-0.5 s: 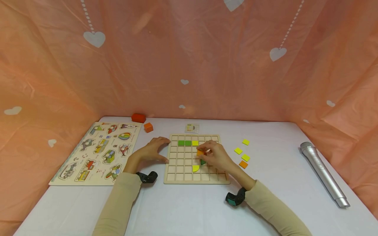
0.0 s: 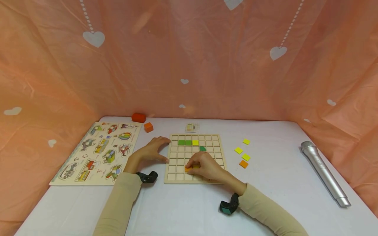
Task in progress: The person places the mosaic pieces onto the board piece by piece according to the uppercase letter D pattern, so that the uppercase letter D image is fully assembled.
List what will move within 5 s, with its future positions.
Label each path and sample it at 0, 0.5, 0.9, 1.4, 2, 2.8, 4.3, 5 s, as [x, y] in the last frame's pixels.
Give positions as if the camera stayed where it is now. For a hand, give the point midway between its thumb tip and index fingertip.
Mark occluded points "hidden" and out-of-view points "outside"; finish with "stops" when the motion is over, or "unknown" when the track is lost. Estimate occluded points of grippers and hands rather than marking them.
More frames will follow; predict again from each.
orange square tile: [244, 164] [244, 164] [244, 164] [244, 164] [243, 163] [243, 163] [182, 165] [179, 170]
right hand: [184, 170] [185, 171] [198, 157] [224, 151] [238, 162] [240, 165] [178, 167] [177, 171]

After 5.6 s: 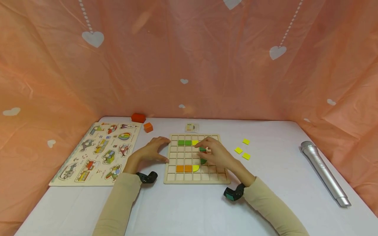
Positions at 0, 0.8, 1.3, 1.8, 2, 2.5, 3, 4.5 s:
yellow square tile: [246, 142] [246, 142] [246, 142] [245, 141] [243, 140] [213, 137] [183, 156] [180, 161]
right hand: [194, 152] [235, 135] [243, 141] [244, 143] [241, 141] [211, 138] [182, 157] [213, 137]

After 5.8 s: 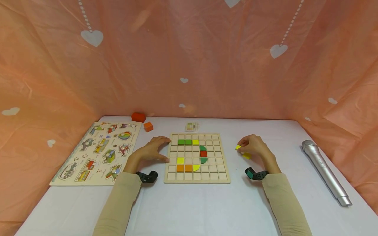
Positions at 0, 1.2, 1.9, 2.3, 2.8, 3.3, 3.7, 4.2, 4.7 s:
yellow square tile: [239, 147] [184, 148] [180, 155] stops
right hand: [236, 148] [181, 149] [179, 154] [184, 149] [212, 143] [225, 140] [234, 143] [242, 154] [243, 154]

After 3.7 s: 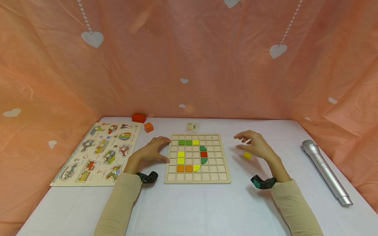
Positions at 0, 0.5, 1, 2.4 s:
yellow square tile: [247, 155] [246, 154] [246, 153] [181, 147]
right hand: [234, 143] [242, 154] [244, 154] [178, 147]

